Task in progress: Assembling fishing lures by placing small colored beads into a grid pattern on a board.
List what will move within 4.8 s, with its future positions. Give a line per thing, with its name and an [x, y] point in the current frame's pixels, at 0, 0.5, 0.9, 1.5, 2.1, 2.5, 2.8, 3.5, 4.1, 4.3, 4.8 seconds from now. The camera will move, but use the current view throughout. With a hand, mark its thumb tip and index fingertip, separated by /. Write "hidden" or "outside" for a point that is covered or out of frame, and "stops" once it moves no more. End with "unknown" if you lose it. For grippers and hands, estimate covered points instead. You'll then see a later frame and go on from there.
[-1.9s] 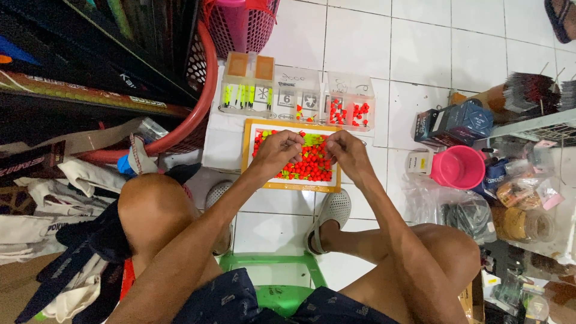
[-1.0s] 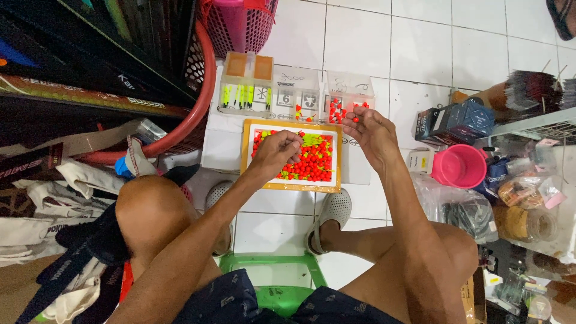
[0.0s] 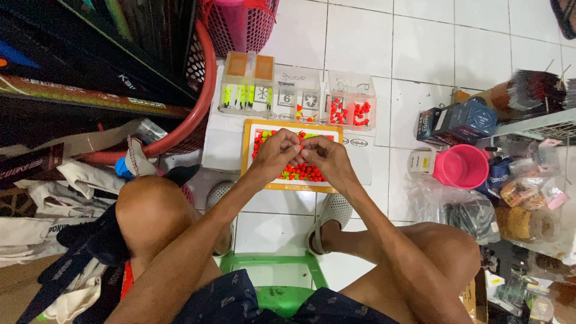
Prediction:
small red bead: [301, 146] [305, 141] [366, 113] hidden hidden hidden hidden hidden hidden hidden hidden
left hand: [298, 146]/[299, 144] [301, 141]/[299, 141] [290, 131]/[292, 130] [278, 122]/[282, 121] [297, 153]/[299, 152] [294, 151]/[296, 151] [292, 152]/[295, 151] [292, 152]/[294, 153] [298, 151]/[302, 148] [297, 146]/[301, 144] [297, 143]/[299, 142]
right hand: [302, 153]/[300, 144] [308, 142]/[306, 137] [365, 117]/[367, 112] [320, 147]/[313, 141] [318, 154]/[312, 144] [319, 153]/[313, 146] [314, 148]/[311, 141] [323, 149]/[317, 144] [312, 147]/[304, 146] [313, 139]/[309, 131] [309, 135]/[305, 127]

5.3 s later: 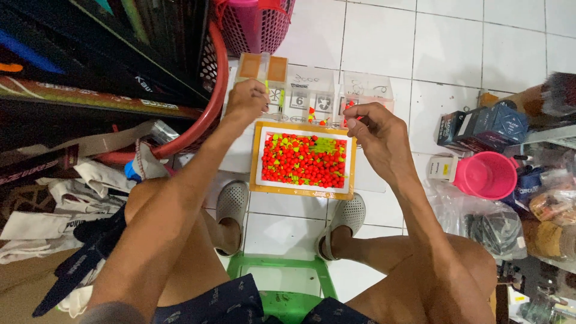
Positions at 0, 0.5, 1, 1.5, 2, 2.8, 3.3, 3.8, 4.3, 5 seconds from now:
thin yellow float with black tip: hidden hidden hidden hidden hidden hidden [327, 134] [316, 128] [269, 88] hidden
left hand: [265, 98]/[266, 94] [262, 94]/[265, 94] [272, 95]/[272, 97] [287, 80]/[293, 82] [303, 172]/[301, 174] [310, 150]/[317, 147] [318, 151]/[319, 154] [314, 136]/[317, 135] [269, 94]/[269, 94] [320, 127]/[325, 128]
right hand: [350, 122]/[345, 114] [349, 129]/[343, 122] [337, 131]/[332, 125] [333, 148]/[330, 145] [329, 155]/[326, 151] [330, 155]/[325, 152] [325, 144]/[325, 128] [333, 133]/[331, 110] [374, 119]/[370, 105] [327, 118]/[324, 116]

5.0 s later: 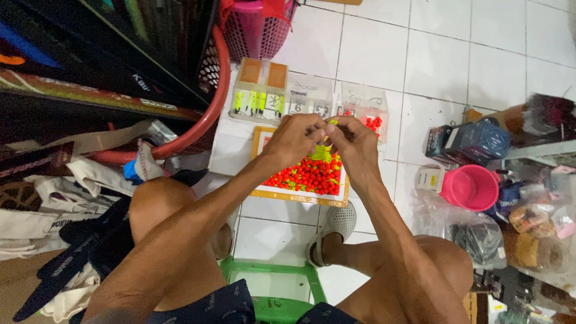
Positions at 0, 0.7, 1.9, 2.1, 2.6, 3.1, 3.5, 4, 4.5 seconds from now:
thin yellow float with black tip: [332, 123] [264, 86] hidden hidden hidden hidden hidden hidden hidden
thin yellow float with black tip: hidden [350, 121] [339, 121] [337, 121] [338, 116] [347, 141] [343, 131] [346, 123] [329, 114]
left hand: [322, 134]/[327, 136] [260, 92]/[262, 88] [329, 132]/[336, 133] [331, 129]/[338, 128] [335, 127]/[343, 101] [352, 149]/[348, 125] [348, 130]/[336, 123] [333, 118]/[323, 119] [328, 113]/[324, 109]
right hand: [330, 127]/[327, 124] [364, 105]/[357, 109] [339, 119]/[335, 120] [344, 115]/[335, 111] [353, 116]/[346, 110] [351, 112]/[345, 107] [343, 114]/[340, 108] [341, 115]/[337, 106] [341, 118]/[335, 108]

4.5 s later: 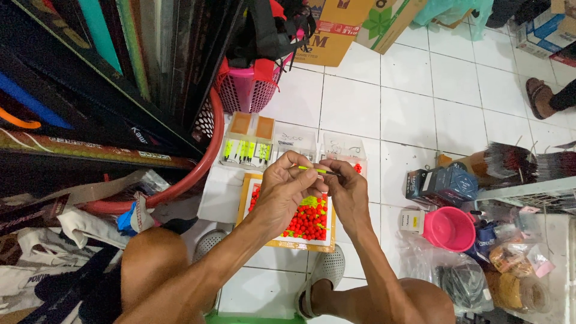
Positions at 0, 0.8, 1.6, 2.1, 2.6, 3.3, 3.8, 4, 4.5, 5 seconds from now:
thin yellow float with black tip: [314, 169] [299, 152] [302, 147] [261, 147] hidden hidden hidden hidden hidden hidden
left hand: [313, 170]/[310, 165] [296, 152]/[300, 132] [301, 154]/[305, 141] [259, 150]/[259, 142] [275, 143]/[284, 133] [274, 265]/[274, 261] [278, 255]/[277, 256] [278, 257]/[277, 256] [273, 231]/[276, 227] [290, 214]/[294, 207]
right hand: [325, 172]/[319, 162] [331, 170]/[325, 163] [332, 170]/[326, 163] [339, 171]/[332, 163] [330, 175]/[324, 170] [307, 201]/[302, 194] [302, 202]/[299, 198] [301, 202]/[298, 200] [306, 201]/[303, 198] [292, 207]/[290, 207]

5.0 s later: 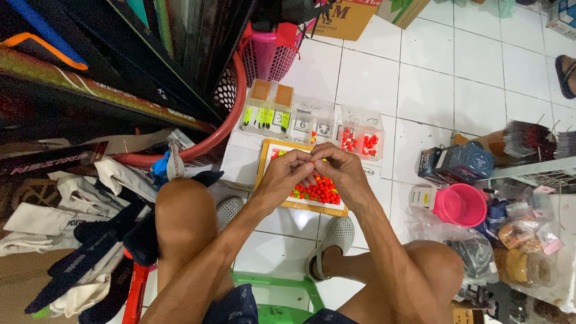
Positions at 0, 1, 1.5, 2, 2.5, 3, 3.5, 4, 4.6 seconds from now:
left hand: [312, 166]/[316, 162] [315, 168]/[313, 157] [309, 163]/[312, 160] [308, 161]/[311, 159] [308, 161]/[306, 158] [299, 154]/[300, 150] [312, 197]/[313, 200] [317, 221]/[315, 223] [299, 226]/[301, 226]
right hand: [314, 160]/[313, 160] [317, 160]/[314, 161] [311, 162]/[306, 163] [314, 162]/[309, 164] [312, 164]/[309, 160] [311, 166]/[311, 160] [315, 164]/[312, 162] [306, 181]/[303, 184] [385, 143]/[380, 140]

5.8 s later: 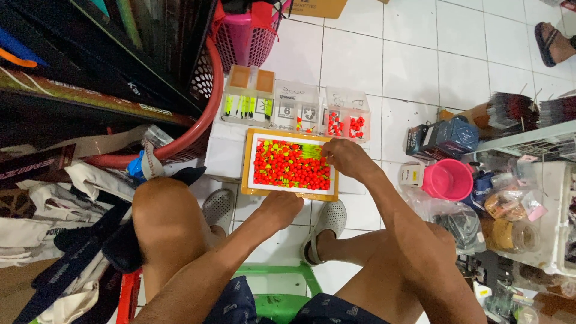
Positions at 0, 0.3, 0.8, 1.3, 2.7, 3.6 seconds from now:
small red bead: hidden hidden hidden [311, 132] [321, 134] [345, 119]
left hand: [287, 213]/[292, 212] [288, 214]/[294, 210] [289, 210]/[294, 209] [301, 173]/[306, 173] [296, 151]/[302, 155] [294, 151]/[299, 152]
right hand: [329, 161]/[324, 158] [319, 166]/[316, 160] [318, 161]/[312, 157] [318, 138]/[311, 140] [321, 140]/[315, 134] [347, 125]/[343, 118]

